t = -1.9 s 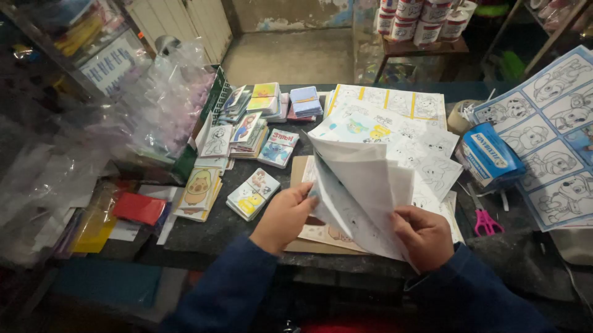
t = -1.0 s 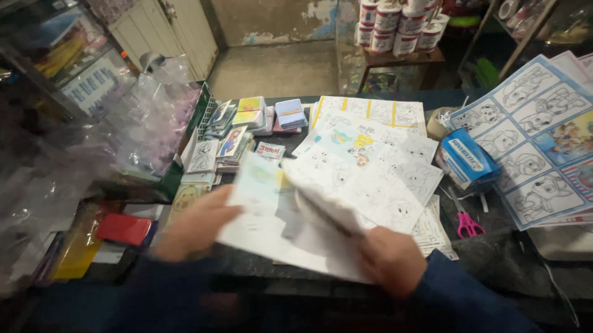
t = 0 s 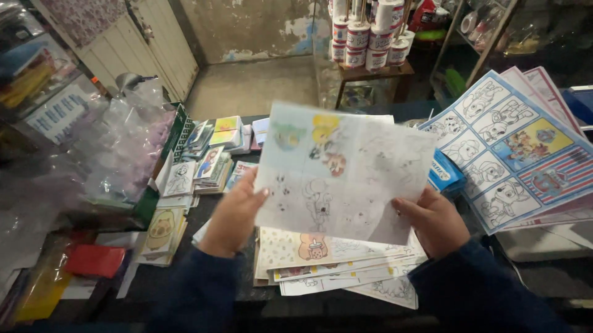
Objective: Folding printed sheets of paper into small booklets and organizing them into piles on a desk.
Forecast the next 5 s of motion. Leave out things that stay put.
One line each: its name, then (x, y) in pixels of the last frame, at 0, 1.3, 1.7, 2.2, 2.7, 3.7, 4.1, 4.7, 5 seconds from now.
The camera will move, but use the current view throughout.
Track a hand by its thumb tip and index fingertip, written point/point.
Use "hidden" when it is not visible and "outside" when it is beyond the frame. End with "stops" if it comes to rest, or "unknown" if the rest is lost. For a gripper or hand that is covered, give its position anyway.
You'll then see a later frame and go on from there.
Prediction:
Looney Tunes coloring sheet: (343, 174) (330, 205) (328, 208) (328, 208) (305, 194) stops
banded bundle of Tweety booklets: (201, 235) (222, 211) (256, 215) (255, 216) (258, 215) (259, 212) (259, 213) (257, 218) (260, 219)
left hand: (271, 191)/(280, 165) (228, 236)/(209, 210) (254, 240)/(260, 206) (258, 239)/(261, 201) (260, 244)/(262, 201) (263, 246)/(265, 204) (263, 246)/(266, 205) (268, 247)/(264, 201) (272, 246)/(263, 204)
right hand: (398, 201)/(392, 185) (385, 206)/(390, 186) (384, 209)/(388, 189) (383, 211)/(390, 191) (350, 216)/(348, 198) (279, 219)/(273, 204) (279, 219)/(268, 199) (280, 222)/(262, 207) (278, 222)/(262, 208)

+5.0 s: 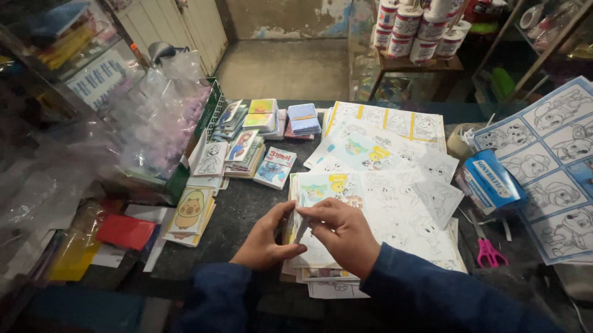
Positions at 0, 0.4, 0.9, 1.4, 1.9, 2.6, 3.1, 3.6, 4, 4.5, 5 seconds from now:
Looney Tunes coloring sheet: (378, 216) (378, 216) (378, 216) (378, 216) (378, 216) (385, 218) (386, 219) (381, 214) (402, 194) (421, 223) (384, 230)
banded bundle of Tweety booklets: (298, 225) (299, 211) (278, 213) (255, 211) (252, 219) (246, 225) stops
left hand: (303, 250)/(296, 203) (301, 248)/(294, 201) (286, 237)/(279, 192) (253, 218)/(263, 191) (266, 232)/(244, 209) (331, 277)/(311, 242) (333, 279)/(312, 252) (331, 275)/(312, 246) (309, 254)/(297, 226) (295, 210)/(307, 209) (324, 214)/(328, 204)
right hand: (315, 228)/(300, 211) (311, 229)/(306, 190) (305, 242)/(292, 214) (375, 228)/(368, 215) (414, 250)/(435, 217) (415, 246)/(440, 212) (418, 242)/(439, 208) (435, 214)/(440, 212) (471, 205)/(468, 209) (442, 271)/(433, 259) (410, 262)/(408, 259)

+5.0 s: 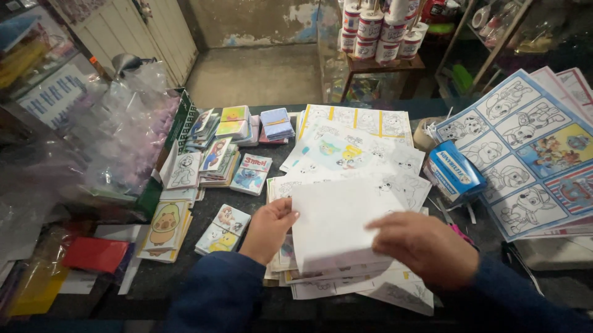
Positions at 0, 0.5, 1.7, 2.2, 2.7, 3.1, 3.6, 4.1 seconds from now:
Looney Tunes coloring sheet: (345, 222) (341, 232) (352, 240) (377, 216) (366, 204) (357, 201) (355, 204) (352, 205)
left hand: (299, 215)/(304, 205) (303, 228)/(311, 220) (336, 230)/(340, 224) (333, 224)/(338, 225) (332, 212)/(338, 204) (327, 208)/(332, 198) stops
right hand: (381, 252)/(380, 250) (364, 206)/(366, 204) (368, 221)/(360, 213) (381, 238)/(377, 199) (364, 215)/(366, 193) (354, 207)/(360, 184) (358, 204)/(369, 178) (356, 206)/(365, 180)

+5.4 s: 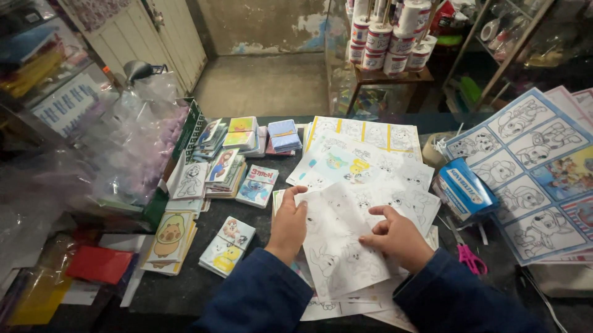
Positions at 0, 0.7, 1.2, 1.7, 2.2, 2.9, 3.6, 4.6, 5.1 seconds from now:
Looney Tunes coloring sheet: (341, 240) (339, 244) (342, 244) (344, 248) (343, 235) (350, 216) (364, 217) (362, 223) (369, 222)
left hand: (305, 203)/(305, 191) (305, 215)/(296, 182) (307, 217)/(297, 184) (307, 215)/(299, 184) (302, 202)/(289, 175) (316, 205)/(316, 178) (376, 235)/(371, 215) (355, 212)/(345, 193) (352, 213)/(359, 208)
right hand: (362, 241)/(368, 215) (360, 246)/(356, 219) (344, 235)/(343, 190) (385, 282)/(377, 245) (406, 241)/(390, 225) (387, 218)/(381, 214) (388, 229)/(389, 224) (397, 231)/(400, 225) (394, 220)/(396, 205)

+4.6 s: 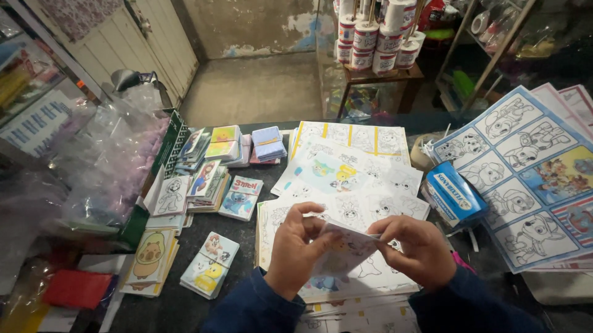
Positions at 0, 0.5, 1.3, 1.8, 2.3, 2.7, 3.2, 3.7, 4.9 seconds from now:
Looney Tunes coloring sheet: (345, 245) (352, 244) (353, 242) (354, 234) (365, 249) (333, 256) (334, 265) (315, 249) (298, 190)
Stitch coloring sheet: (352, 276) (352, 276) (352, 276) (352, 276) (352, 276) (352, 276) (352, 276) (360, 266) (382, 259)
left hand: (337, 234)/(326, 214) (333, 236)/(341, 229) (337, 239)/(343, 230) (346, 249)/(350, 241) (338, 272)/(349, 262) (321, 305)/(329, 282) (322, 307)/(328, 291) (302, 278)/(312, 265) (299, 215)/(298, 206)
right hand: (384, 251)/(385, 245) (380, 240)/(381, 224) (382, 238)/(376, 233) (382, 252)/(380, 242) (388, 258)/(376, 253) (381, 266)/(373, 255) (356, 265)/(350, 245) (394, 230)/(406, 210) (427, 217)/(440, 218)

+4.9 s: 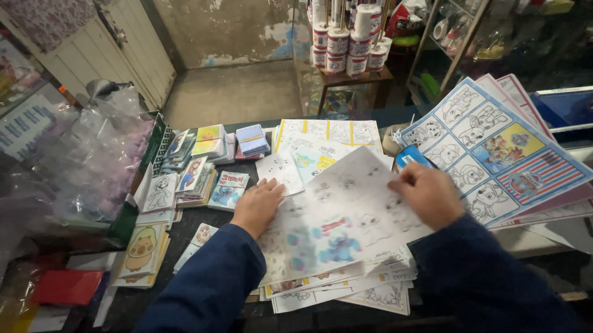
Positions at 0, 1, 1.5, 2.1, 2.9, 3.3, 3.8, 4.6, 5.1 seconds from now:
Stitch coloring sheet: (352, 215) (321, 223) (307, 221) (295, 224) (294, 224) (293, 219) (290, 219) (302, 220) (298, 223)
left hand: (282, 197)/(280, 190) (294, 212)/(297, 205) (283, 212)/(299, 203) (293, 214)/(296, 206) (293, 215)/(300, 208) (285, 208)/(290, 200) (273, 200)/(272, 195) stops
right hand: (391, 185)/(402, 186) (342, 243)/(347, 239) (333, 207)/(335, 203) (325, 210)/(329, 205) (324, 208)/(323, 200) (324, 202)/(317, 188) (299, 274)/(295, 219) (309, 284)/(319, 217) (302, 304)/(297, 249)

